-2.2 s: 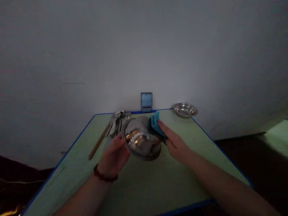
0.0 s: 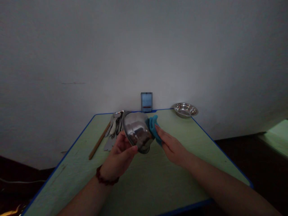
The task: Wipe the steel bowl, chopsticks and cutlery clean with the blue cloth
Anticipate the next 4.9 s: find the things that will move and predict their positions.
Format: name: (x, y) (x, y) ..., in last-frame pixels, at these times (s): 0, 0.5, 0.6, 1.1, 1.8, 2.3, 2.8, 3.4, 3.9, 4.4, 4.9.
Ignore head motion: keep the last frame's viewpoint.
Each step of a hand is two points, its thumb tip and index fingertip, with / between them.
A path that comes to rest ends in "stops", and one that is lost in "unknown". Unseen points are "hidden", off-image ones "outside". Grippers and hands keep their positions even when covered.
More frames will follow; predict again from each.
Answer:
steel bowl: (138, 132) (138, 131) (139, 131) (140, 132) (143, 134) (144, 134) (144, 135) (143, 135) (141, 133) (142, 130) (145, 126)
blue cloth: (153, 128) (153, 129) (153, 129) (153, 129) (154, 128) (155, 127) (155, 126) (156, 126) (154, 129) (156, 135) (155, 142)
left hand: (138, 147)/(133, 131) (140, 149)/(135, 136) (140, 150)/(135, 136) (140, 150)/(137, 136) (142, 153)/(139, 140) (142, 156)/(140, 143) (141, 158)/(140, 141) (139, 152)/(138, 135) (139, 151)/(136, 135) (143, 153)/(140, 141) (145, 155)/(149, 143)

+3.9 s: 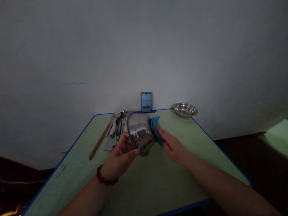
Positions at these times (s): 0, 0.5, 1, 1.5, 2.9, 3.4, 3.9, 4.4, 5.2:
steel bowl: (141, 133) (142, 130) (145, 126) (146, 128) (149, 131) (147, 130) (148, 130) (149, 131) (157, 125)
blue cloth: (155, 129) (156, 135) (155, 142) (155, 151) (153, 157) (153, 157) (154, 154) stops
left hand: (139, 151)/(136, 135) (143, 153)/(140, 142) (145, 155)/(149, 143) (142, 153)/(154, 143) (137, 146)/(147, 144) (135, 144)/(146, 142) (135, 144)/(146, 142) (137, 145)/(149, 144) (140, 145)/(149, 142)
right hand: (163, 143)/(156, 125) (162, 142)/(154, 125) (161, 142)/(153, 127) (157, 141)/(153, 132) (154, 144)/(151, 138) (156, 147)/(153, 141) (160, 141)/(157, 139) (167, 123)/(166, 127) (172, 121)/(175, 123)

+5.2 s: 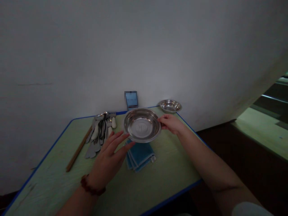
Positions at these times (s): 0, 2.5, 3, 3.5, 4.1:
steel bowl: (142, 125) hidden (170, 106) stops
left hand: (124, 148)/(133, 144) (122, 146)/(128, 139) stops

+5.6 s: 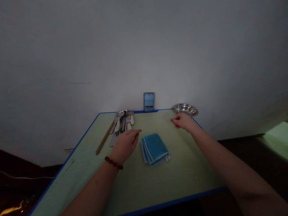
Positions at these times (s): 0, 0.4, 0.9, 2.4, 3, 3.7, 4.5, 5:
wooden chopstick: (107, 136) (107, 136) (107, 136) (107, 133) (105, 131) (108, 124) (107, 125) (106, 128)
wooden chopstick: (105, 135) (105, 135) (105, 135) (106, 132) (104, 131) (109, 124) (108, 124) (106, 128)
left hand: (139, 135)/(141, 131) (125, 130)/(127, 127) (112, 131)/(112, 130) (106, 138)/(105, 140) (104, 135)/(103, 137) (106, 129)/(106, 130) (106, 131)/(107, 131) (104, 134)/(104, 133)
right hand: (171, 120)/(173, 123) (158, 136)/(161, 139) (160, 138)/(161, 139) stops

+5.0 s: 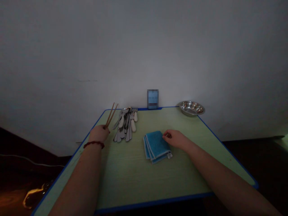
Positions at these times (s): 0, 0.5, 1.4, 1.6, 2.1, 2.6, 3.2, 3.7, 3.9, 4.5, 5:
blue cloth: (157, 146) (157, 146) (157, 146) (157, 146) (157, 147) (157, 147) (156, 148) (157, 148) (158, 147) (161, 138) (161, 133)
wooden chopstick: (109, 124) (108, 128) (109, 128) (109, 128) (109, 128) (109, 128) (109, 126) (111, 120) (113, 116) (136, 111) (145, 116)
left hand: (107, 130)/(108, 129) (107, 131)/(107, 132) (108, 133)/(108, 134) (108, 133)/(108, 134) (108, 133)/(108, 133) (108, 132)/(108, 133) (109, 130)/(108, 130) (109, 125)/(109, 125) (113, 123)/(112, 122) (134, 125)/(133, 123) (142, 129)/(142, 127)
right hand: (163, 137)/(164, 138) (163, 137)/(163, 137) (163, 140)/(163, 137) (162, 140)/(162, 137) (161, 142)/(162, 136) (160, 144)/(162, 137) (160, 146)/(161, 137) (160, 144)/(162, 142) (161, 144)/(159, 140) (163, 135)/(160, 130) (163, 131)/(162, 126)

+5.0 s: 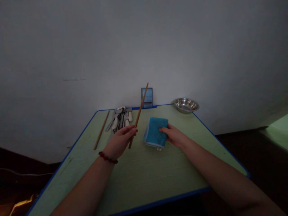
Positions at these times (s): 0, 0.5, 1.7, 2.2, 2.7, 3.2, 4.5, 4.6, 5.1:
blue cloth: (156, 133) (155, 130) (157, 126) (158, 122) (156, 124) (155, 125) (153, 126) stops
wooden chopstick: (139, 116) (142, 119) (146, 125) (148, 128) (150, 129) (150, 129) (153, 126) stops
left hand: (137, 130)/(136, 127) (141, 132)/(140, 129) (146, 136)/(146, 133) (149, 137)/(149, 135) (152, 139)/(150, 137) (152, 139)/(150, 138) (152, 140)/(152, 139) stops
right hand: (159, 130)/(157, 125) (158, 128)/(157, 122) (160, 125)/(161, 120) (161, 123)/(163, 116) (158, 126)/(159, 118) (163, 122)/(158, 120) (155, 131)/(155, 128) (155, 131)/(154, 127) (152, 135)/(151, 128)

